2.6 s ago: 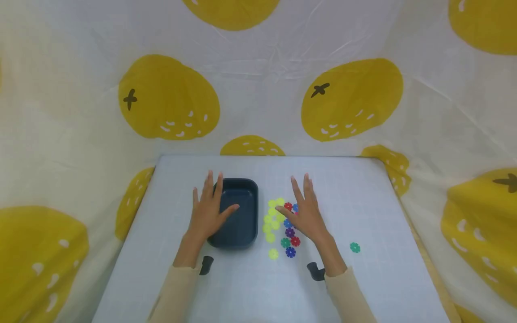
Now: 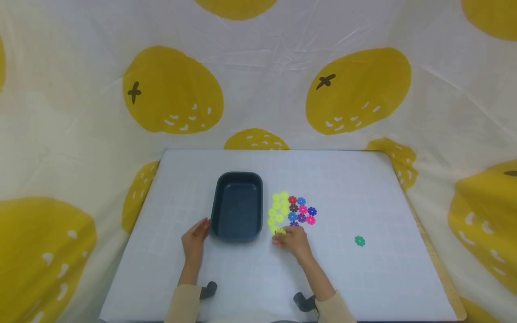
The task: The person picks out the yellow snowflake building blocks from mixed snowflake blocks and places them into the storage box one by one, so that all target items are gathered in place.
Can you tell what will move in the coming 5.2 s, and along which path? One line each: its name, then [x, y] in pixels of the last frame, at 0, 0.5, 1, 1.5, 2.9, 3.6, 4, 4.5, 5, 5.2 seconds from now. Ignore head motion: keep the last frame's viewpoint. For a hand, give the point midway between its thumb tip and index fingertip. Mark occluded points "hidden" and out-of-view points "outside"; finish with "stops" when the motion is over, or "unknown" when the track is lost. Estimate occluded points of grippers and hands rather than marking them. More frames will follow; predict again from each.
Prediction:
yellow snowflake block: [279, 232] [273, 214] [226, 221] [222, 232] stops
yellow snowflake block: [273, 231] [273, 231] [273, 231] [273, 231] [273, 230] [272, 230] [272, 228] [274, 218] [272, 214] [270, 214]
right hand: [276, 235] [266, 218] [225, 223] [225, 231] [274, 233] [274, 230] [274, 227] [278, 217] [274, 212] [273, 213]

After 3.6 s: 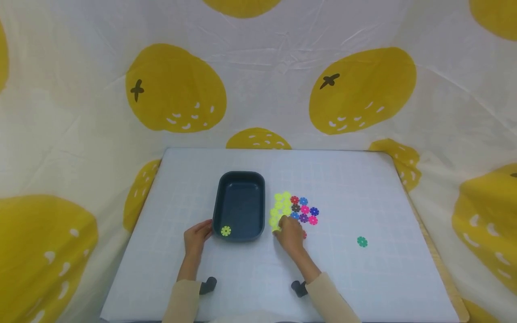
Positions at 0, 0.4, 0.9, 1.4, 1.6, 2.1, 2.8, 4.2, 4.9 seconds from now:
yellow snowflake block: [275, 230] [274, 228] [276, 218] [274, 214] [273, 214] [270, 214] [266, 212] [262, 212] [257, 211]
left hand: [208, 226] [208, 225] [208, 226] [208, 226] [208, 225] [211, 220] [206, 220] [212, 214] [212, 214]
right hand: [277, 231] [276, 227] [280, 217] [277, 212] [275, 213] [273, 213] [269, 211] [264, 210] [259, 209]

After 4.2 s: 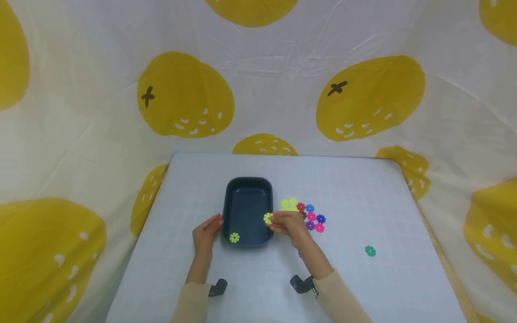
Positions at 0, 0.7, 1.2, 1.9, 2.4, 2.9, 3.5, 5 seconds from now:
yellow snowflake block: [268, 218] [263, 217] [239, 220] [234, 226] stops
yellow snowflake block: hidden hidden [288, 225] [288, 225] [288, 225] [288, 225] [286, 224] [279, 214]
right hand: [271, 216] [265, 216] [239, 219] [235, 226] [235, 223] [296, 213] [286, 224] [278, 214]

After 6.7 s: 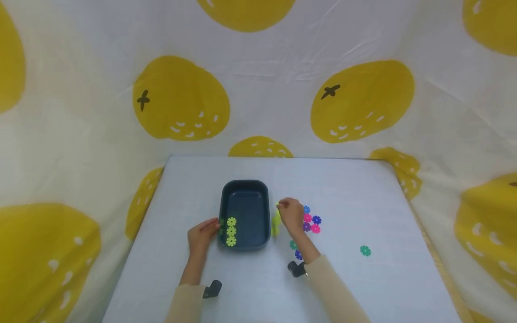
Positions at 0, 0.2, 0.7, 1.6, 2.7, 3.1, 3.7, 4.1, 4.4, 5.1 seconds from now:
yellow snowflake block: [275, 231] [275, 231] [275, 230] [260, 197] [230, 212] stops
right hand: [274, 208] [279, 228] [276, 231] [259, 196] [233, 210] unknown

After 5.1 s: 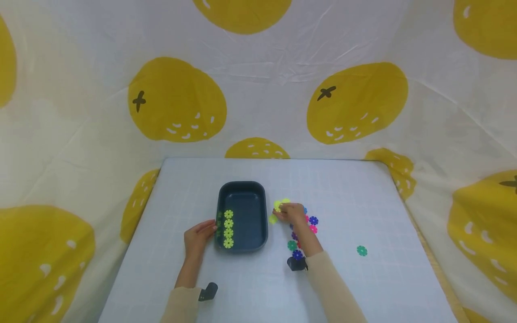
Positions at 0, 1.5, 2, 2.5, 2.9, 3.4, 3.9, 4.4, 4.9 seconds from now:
yellow snowflake block: [278, 207] [232, 203] [230, 207] stops
right hand: [280, 207] [232, 202] [232, 205] [232, 203] [239, 194] [275, 214] [273, 221] [272, 221] [277, 211]

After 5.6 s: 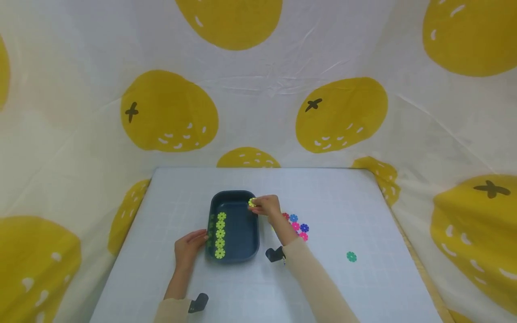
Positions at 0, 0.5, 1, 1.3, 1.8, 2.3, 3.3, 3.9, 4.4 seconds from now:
yellow snowflake block: [252, 203] [232, 203] [226, 205] stops
yellow snowflake block: [277, 225] [277, 225] [277, 225] [277, 225] [277, 225] [277, 225] [275, 224] [273, 222] [267, 218]
right hand: [252, 201] [232, 203] [228, 204] [230, 207] [228, 208] [266, 206] [276, 226] [274, 223] [267, 219]

